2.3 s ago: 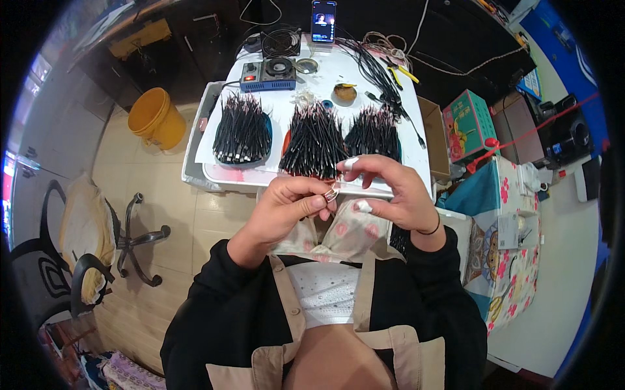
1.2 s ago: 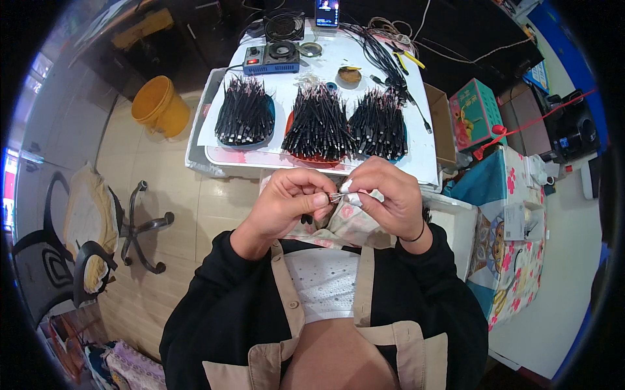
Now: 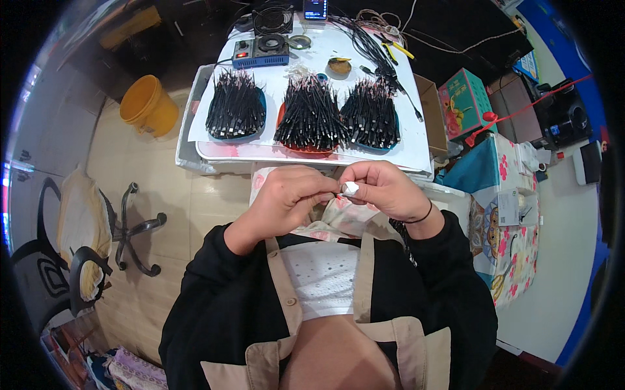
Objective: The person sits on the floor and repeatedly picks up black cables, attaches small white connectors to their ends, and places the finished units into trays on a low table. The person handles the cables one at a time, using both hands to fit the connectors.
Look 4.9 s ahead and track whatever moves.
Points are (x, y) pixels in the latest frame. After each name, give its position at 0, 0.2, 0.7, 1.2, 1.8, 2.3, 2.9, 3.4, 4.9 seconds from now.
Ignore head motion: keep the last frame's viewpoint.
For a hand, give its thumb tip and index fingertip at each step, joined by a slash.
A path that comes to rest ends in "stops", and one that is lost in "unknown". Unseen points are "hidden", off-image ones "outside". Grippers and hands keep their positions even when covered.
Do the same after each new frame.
black multi-plug cable bunch: (335, 194) (330, 187) (340, 202) (325, 200) (342, 200) (335, 206) (336, 211) (339, 222) (293, 145)
left hand: (328, 191)/(334, 184) (327, 189)/(336, 183) (334, 204)/(343, 199) (324, 193)/(333, 184) (332, 202)/(338, 194) (332, 207)/(341, 200) (333, 208)/(343, 204) (345, 210)/(355, 206) (342, 63)/(341, 59)
right hand: (346, 187)/(337, 189) (362, 182)/(360, 171) (357, 206)/(355, 196) (359, 196)/(356, 181) (351, 200)/(345, 194) (356, 204)/(355, 195) (360, 207)/(356, 195) (365, 215)/(364, 208) (356, 170)/(356, 150)

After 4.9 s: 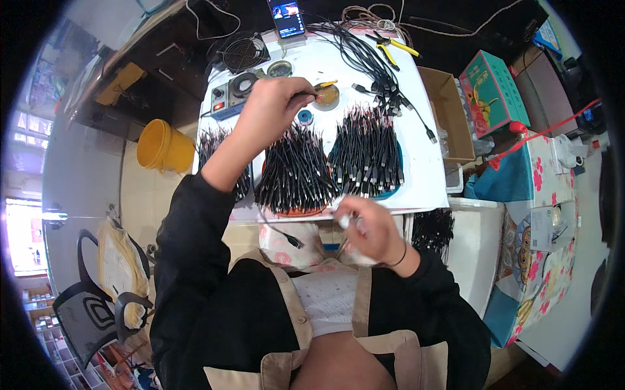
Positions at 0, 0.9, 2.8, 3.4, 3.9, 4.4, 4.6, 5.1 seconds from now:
black multi-plug cable bunch: (269, 210) (252, 178) (255, 179) (254, 179) (253, 185) (206, 237) (230, 341) (518, 310)
left hand: (309, 98)/(308, 91) (307, 97)/(308, 95) (232, 91)/(234, 87) (229, 86)/(231, 86) (234, 85)/(233, 82) (163, 160)/(163, 147) (185, 312)/(187, 291) (354, 273)/(362, 256)
right hand: (342, 223)/(339, 203) (337, 237)/(327, 227) (330, 238)/(324, 230) (333, 236)/(327, 229) (336, 241)/(328, 236) (328, 269)/(316, 260) (307, 309)/(289, 267) (510, 307)/(508, 300)

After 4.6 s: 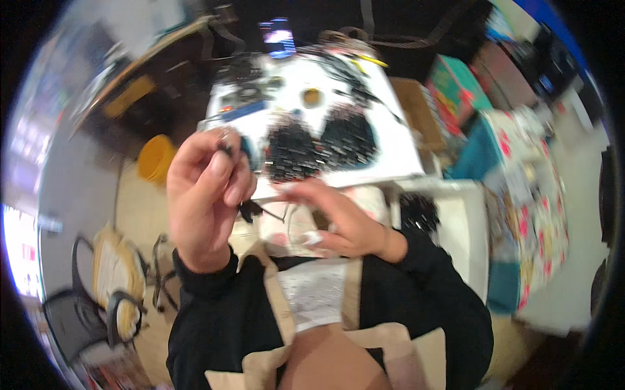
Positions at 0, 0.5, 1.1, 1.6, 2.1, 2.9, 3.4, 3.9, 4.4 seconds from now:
black multi-plug cable bunch: (246, 203) (514, 241) (454, 220) hidden hidden hidden hidden hidden hidden
bunch of short black cables: hidden hidden hidden hidden hidden (240, 180) (267, 180) (271, 192) (272, 189)
left hand: (219, 157)/(225, 142) (346, 203)/(351, 192) (266, 174)/(267, 168) (242, 144)/(242, 144) (227, 134)/(227, 135) (240, 189)/(246, 186) (276, 186)/(271, 173) (275, 188)/(273, 176) (277, 188)/(268, 171)
right hand: (309, 236)/(291, 193) (504, 240)/(501, 235) (451, 221)/(453, 225) (421, 205)/(427, 209) (298, 141)/(301, 139) (283, 144)/(277, 153) (292, 142)/(283, 149) (271, 138)/(269, 137) (274, 142)/(274, 138)

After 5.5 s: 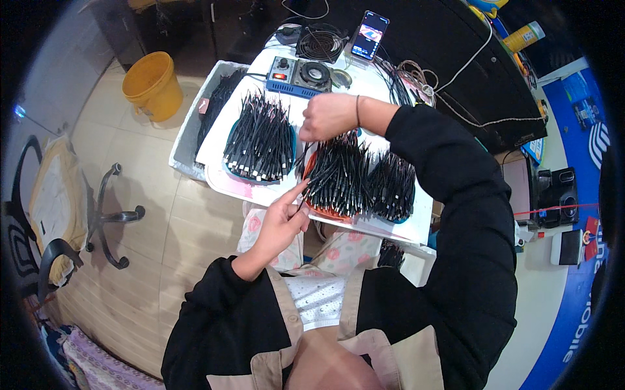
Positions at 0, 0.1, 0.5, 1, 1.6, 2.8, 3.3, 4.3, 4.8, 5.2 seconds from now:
bunch of short black cables: (301, 203) (301, 200) (307, 204) (302, 203) (284, 192) (337, 231) (327, 251) (318, 270) (341, 237) (346, 236)
left hand: (307, 210)/(307, 181) (306, 210)/(306, 181) (313, 215)/(306, 180) (309, 213)/(300, 179) (291, 196)/(300, 193) (332, 238)/(338, 240) (327, 246)/(329, 246) (329, 246)/(333, 251) (337, 239)/(340, 245) (340, 244)/(349, 239)
right hand: (315, 133)/(318, 128) (323, 121)/(327, 118) (374, 154)/(367, 154) (351, 141)/(343, 137) (324, 99)/(324, 99) (352, 236)/(353, 228) (348, 245)/(347, 236) (343, 245)/(342, 235) (349, 225)/(349, 221) (355, 224)/(354, 222)

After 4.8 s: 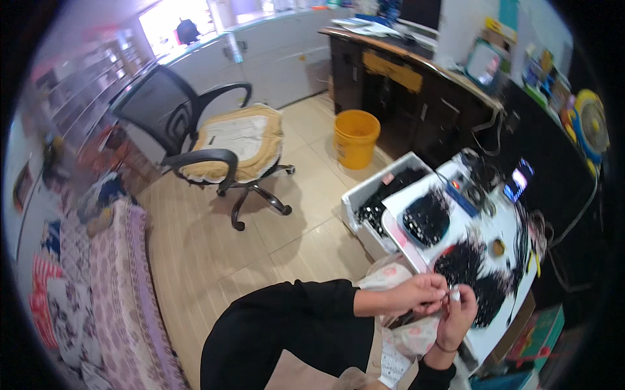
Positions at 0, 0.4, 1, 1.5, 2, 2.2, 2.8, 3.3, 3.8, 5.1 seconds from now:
bunch of short black cables: (444, 295) (447, 296) (445, 303) (430, 292) (423, 298) (425, 298) (416, 299) (439, 308) (444, 302) (443, 313)
left hand: (444, 291)/(442, 298) (443, 297)/(448, 299) (440, 308)/(443, 309) (436, 290)/(438, 291) (437, 286)/(438, 288) (438, 288)/(439, 291) (437, 282)/(437, 287) (454, 293)/(456, 299) (448, 296)/(449, 300) (441, 311)/(447, 311)
right hand: (453, 292)/(454, 290) (457, 293)/(456, 292) (454, 304)/(454, 287) (497, 318)/(497, 317) (499, 306)/(500, 307) (495, 282)/(494, 278) (488, 284)/(488, 281) (424, 336)/(426, 325) (419, 329)/(421, 318) (455, 311)/(454, 305)

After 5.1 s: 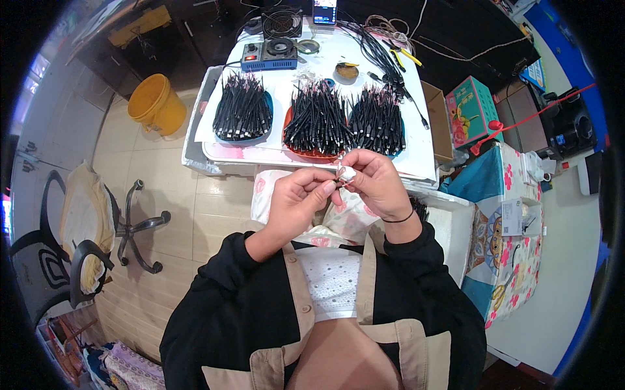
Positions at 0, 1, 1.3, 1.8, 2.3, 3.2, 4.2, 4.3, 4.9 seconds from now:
bunch of short black cables: (335, 185) (334, 188) (333, 181) (335, 180) (332, 182) (322, 183) (303, 137) (296, 136) (294, 197)
long black USB cable: (417, 108) (417, 108) (417, 108) (417, 108) (417, 108) (417, 108) (311, 176) (306, 178) (309, 139)
left hand: (331, 186)/(338, 179) (333, 187)/(340, 186) (327, 181)/(334, 180) (330, 179)/(336, 179) (329, 180)/(337, 180) (325, 175)/(330, 181) (294, 93)/(307, 98) (282, 85)/(296, 91) (295, 173)/(304, 184)
right hand: (346, 174)/(339, 167) (346, 184)/(336, 175) (347, 178)/(343, 167) (342, 185)/(346, 175) (343, 180)/(342, 175) (409, 77)/(409, 80) (327, 198)/(331, 190) (317, 212)/(320, 203) (341, 133)/(334, 109)

